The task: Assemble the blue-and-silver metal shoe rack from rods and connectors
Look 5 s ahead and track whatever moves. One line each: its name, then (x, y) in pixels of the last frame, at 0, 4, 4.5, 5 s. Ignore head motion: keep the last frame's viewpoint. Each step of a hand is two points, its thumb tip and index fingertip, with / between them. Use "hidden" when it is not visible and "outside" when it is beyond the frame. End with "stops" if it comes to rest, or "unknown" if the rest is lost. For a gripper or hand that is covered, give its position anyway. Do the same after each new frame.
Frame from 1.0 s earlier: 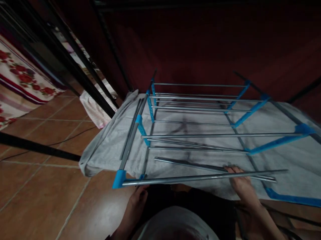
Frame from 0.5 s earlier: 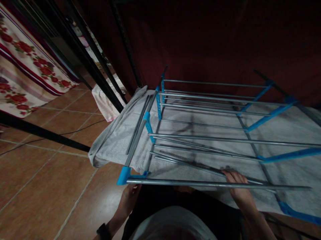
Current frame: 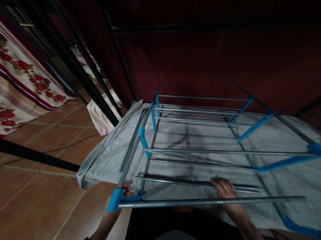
blue-and-silver shoe rack frame: (198, 139) (198, 133) stops
right hand: (220, 191)/(211, 184) (188, 138)/(184, 137) stops

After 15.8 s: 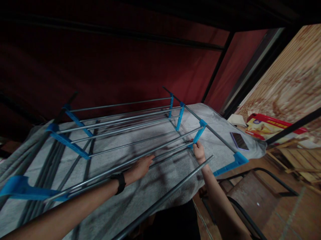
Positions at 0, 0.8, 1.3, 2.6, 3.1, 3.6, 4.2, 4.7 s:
silver metal rod: hidden (138, 169) (137, 168) (151, 167) (152, 168) stops
right hand: (194, 144)/(191, 143) (191, 142)/(192, 143) (191, 143)/(191, 142) (181, 167)/(178, 162) (127, 188)/(117, 186) unknown

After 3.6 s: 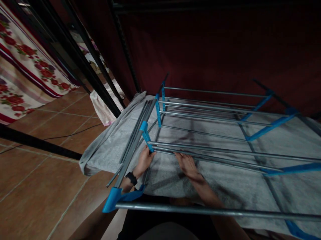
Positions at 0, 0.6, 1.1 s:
left hand: (155, 152)/(154, 151) (158, 154)/(155, 152) (161, 156)/(159, 153)

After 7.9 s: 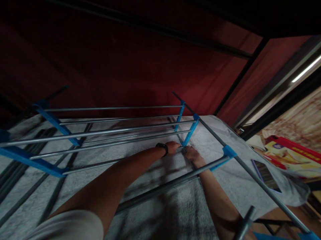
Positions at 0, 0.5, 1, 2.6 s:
left hand: (174, 151)/(180, 151) (180, 152)/(183, 150) (182, 149)/(185, 146) unknown

